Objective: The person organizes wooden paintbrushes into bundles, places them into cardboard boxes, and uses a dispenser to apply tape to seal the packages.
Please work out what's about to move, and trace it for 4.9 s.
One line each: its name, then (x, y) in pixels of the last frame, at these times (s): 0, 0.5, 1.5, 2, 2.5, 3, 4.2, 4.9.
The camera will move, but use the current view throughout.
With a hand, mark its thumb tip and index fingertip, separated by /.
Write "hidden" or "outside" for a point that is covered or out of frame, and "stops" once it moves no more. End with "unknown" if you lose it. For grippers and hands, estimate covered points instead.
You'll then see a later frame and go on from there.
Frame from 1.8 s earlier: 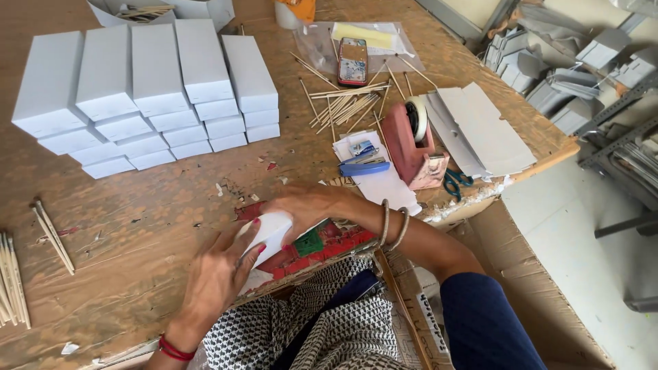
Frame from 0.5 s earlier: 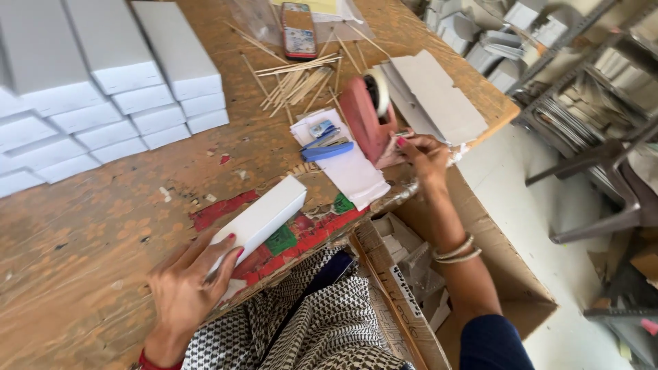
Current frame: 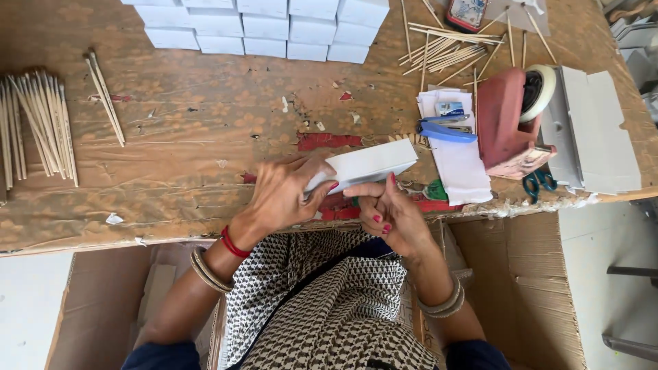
closed white rectangular box: (362, 168) (359, 169) (344, 158) (316, 153) (313, 145) (313, 150) (311, 116) (358, 159)
left hand: (328, 185)/(330, 171) (318, 192)/(326, 172) (294, 196)/(283, 130) (318, 158)/(318, 143) (313, 141)/(303, 134) (313, 162)/(322, 137) (303, 174)/(272, 109) (321, 182)/(324, 169)
right hand: (399, 174)/(353, 194) (389, 173)/(348, 199) (406, 169)/(410, 138) (522, 149)/(526, 142) (539, 135)/(534, 135) (522, 170)/(511, 172) (498, 157)/(496, 143) (556, 146)/(556, 145)

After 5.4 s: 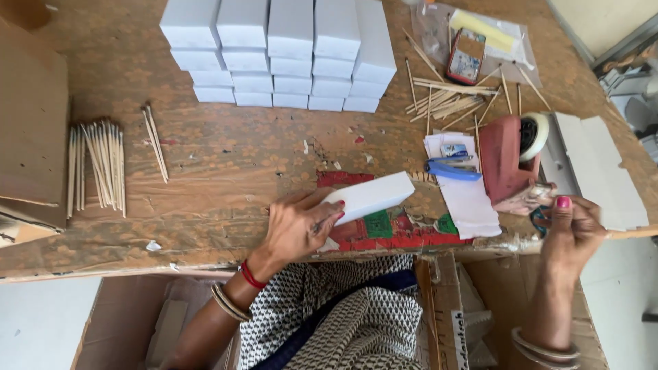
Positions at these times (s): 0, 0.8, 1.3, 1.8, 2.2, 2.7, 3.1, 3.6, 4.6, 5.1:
closed white rectangular box: (366, 197) (365, 206) (347, 188) (343, 179) (345, 179) (344, 181) (359, 212) (362, 218) (460, 96) (387, 3)
left hand: (335, 215)/(337, 209) (329, 238)/(356, 210) (314, 210)/(304, 162) (335, 185)/(333, 173) (335, 185)/(331, 170) (338, 198)/(341, 178) (363, 238)/(349, 227) (360, 249)/(370, 235) (315, 67)/(312, 12) outside
right hand: (550, 200)/(542, 203) (392, 224)/(357, 233) (394, 222)/(402, 193) (554, 182)/(553, 173) (552, 185)/(544, 185) (547, 214)/(540, 217) (445, 260)/(379, 276) (449, 248)/(369, 250) (463, 126)/(461, 105) (395, 6)/(396, 14)

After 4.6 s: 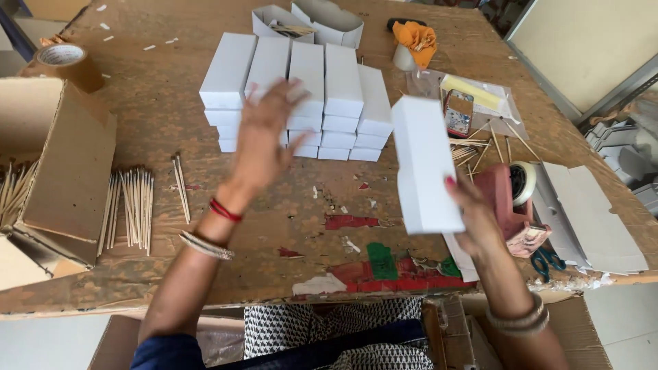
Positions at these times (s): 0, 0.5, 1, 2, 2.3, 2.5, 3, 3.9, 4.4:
closed white rectangular box: (426, 164) (370, 87) (347, 87) stops
small brown cardboard carton: (49, 180) (49, 180) (49, 180) (43, 175) (69, 159) (44, 170) (39, 171) (61, 175) (50, 169)
large bundle of wooden paintbrushes: (16, 188) (16, 188) (16, 188) (16, 188) (16, 188) (79, 183) (67, 191) (63, 217) (85, 187)
left hand: (311, 138)/(308, 98) (228, 70)/(210, 58) (197, 66)/(175, 57) (137, 215)/(129, 205) (109, 186)/(110, 210) (44, 147)/(13, 164) (51, 210)/(42, 197) (8, 226)/(45, 217) (25, 169)/outside
right hand: (443, 184)/(441, 165) (381, 85)/(382, 90) (405, 75)/(398, 84) (134, 186)/(150, 190) (142, 197)/(149, 196) (136, 205)/(144, 202) (134, 209)/(140, 204) stops

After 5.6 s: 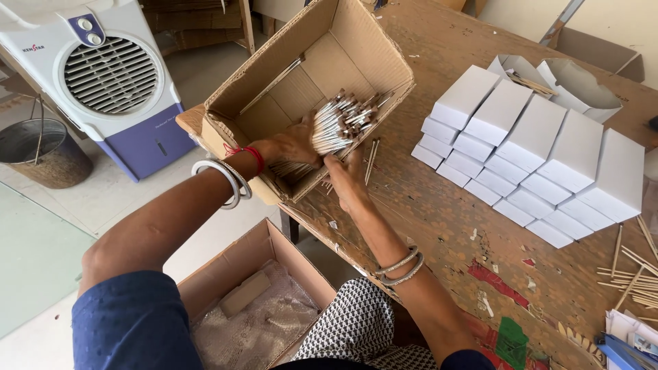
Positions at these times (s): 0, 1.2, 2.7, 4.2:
small brown cardboard carton: (306, 98) (276, 85) (276, 85) (253, 112)
large bundle of wooden paintbrushes: (331, 132) (301, 105) (373, 126) (410, 209)
left hand: (318, 169)/(312, 113) (295, 119)/(309, 110) (368, 157)/(383, 101) (313, 122)/(300, 113)
right hand: (325, 159)/(353, 139) (282, 128)/(346, 86) (344, 160)/(421, 104) (415, 200)/(432, 195)

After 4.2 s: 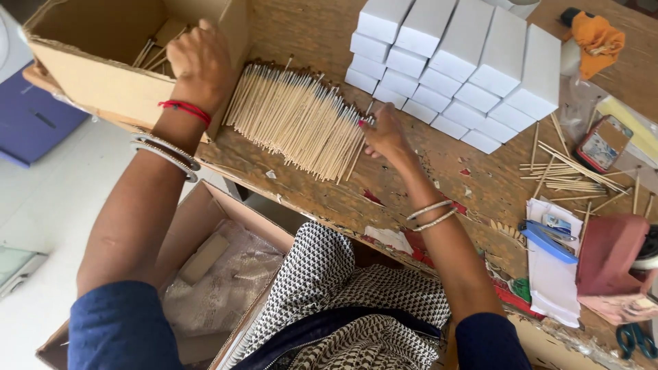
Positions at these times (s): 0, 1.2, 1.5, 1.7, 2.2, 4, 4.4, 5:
small brown cardboard carton: (139, 51) (220, 90) (223, 108) (212, 107) (229, 118) hidden outside hidden
small bundle of wooden paintbrushes: (156, 57) (156, 57) (156, 57) (156, 57) (260, 140) hidden (589, 265) (432, 193)
left hand: (225, 52)/(204, 43) (195, 55)/(199, 42) (187, 34)/(193, 26) (193, 48)/(197, 40) (255, 138)/(243, 87) unknown
right hand: (362, 124)/(379, 114) (249, 173)/(250, 169) (253, 189)/(252, 190) (249, 189)/(249, 192) (260, 193)/(264, 192) unknown

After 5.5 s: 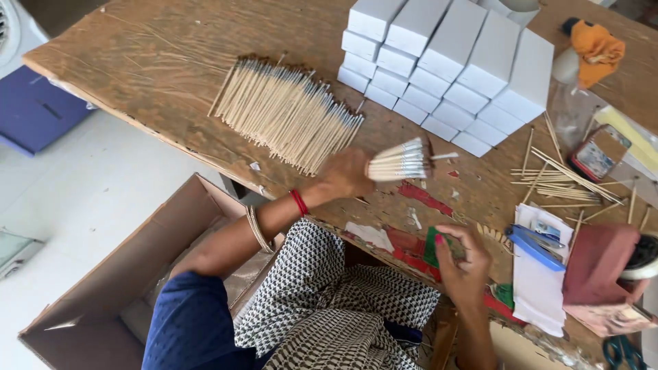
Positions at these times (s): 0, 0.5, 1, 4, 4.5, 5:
small bundle of wooden paintbrushes: (396, 162) (310, 129) hidden hidden hidden hidden
small piece of bubble wrap: hidden hidden hidden (234, 326) (248, 314) (220, 282)
left hand: (362, 178)/(371, 165) (336, 141)/(305, 104) (376, 167)/(363, 125) (233, 342)/(234, 342) (241, 318)/(241, 313) (200, 261)/(200, 264)
right hand: (441, 239)/(443, 228) (412, 238)/(413, 223) (538, 355)/(567, 304) unknown

